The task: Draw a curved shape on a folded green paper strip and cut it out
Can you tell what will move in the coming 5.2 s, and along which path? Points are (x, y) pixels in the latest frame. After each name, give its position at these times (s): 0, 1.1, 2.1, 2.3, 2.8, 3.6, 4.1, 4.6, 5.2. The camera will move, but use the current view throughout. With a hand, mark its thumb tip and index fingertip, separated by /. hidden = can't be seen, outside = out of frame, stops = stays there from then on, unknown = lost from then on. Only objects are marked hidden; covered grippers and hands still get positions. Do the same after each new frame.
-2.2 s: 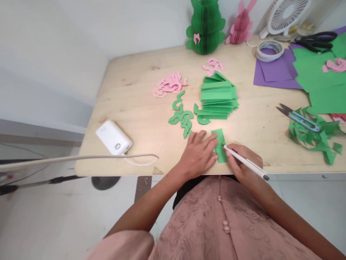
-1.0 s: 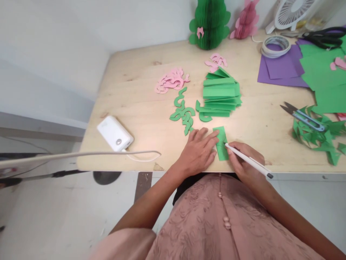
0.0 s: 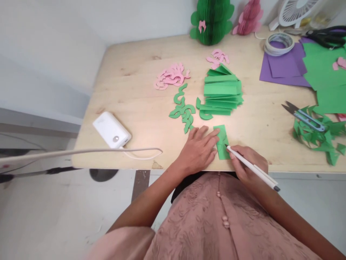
white marker pen: (252, 168) (245, 172) stops

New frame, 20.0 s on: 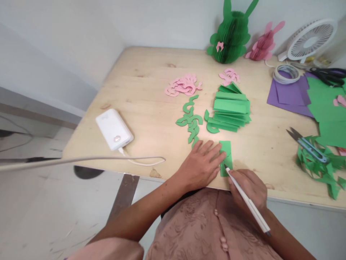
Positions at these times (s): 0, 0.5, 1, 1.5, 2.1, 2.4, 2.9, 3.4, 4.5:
white marker pen: (248, 200) (251, 201) (243, 174) (238, 171) (239, 169) (239, 169) (240, 170) (249, 170) (241, 168)
right hand: (231, 179)/(227, 173) (233, 180)/(229, 174) (235, 162)/(229, 150) (232, 164)/(225, 150) (232, 162)/(228, 147) (232, 162)/(227, 147) (233, 161)/(228, 147) (238, 159)/(232, 148) (235, 160)/(228, 149)

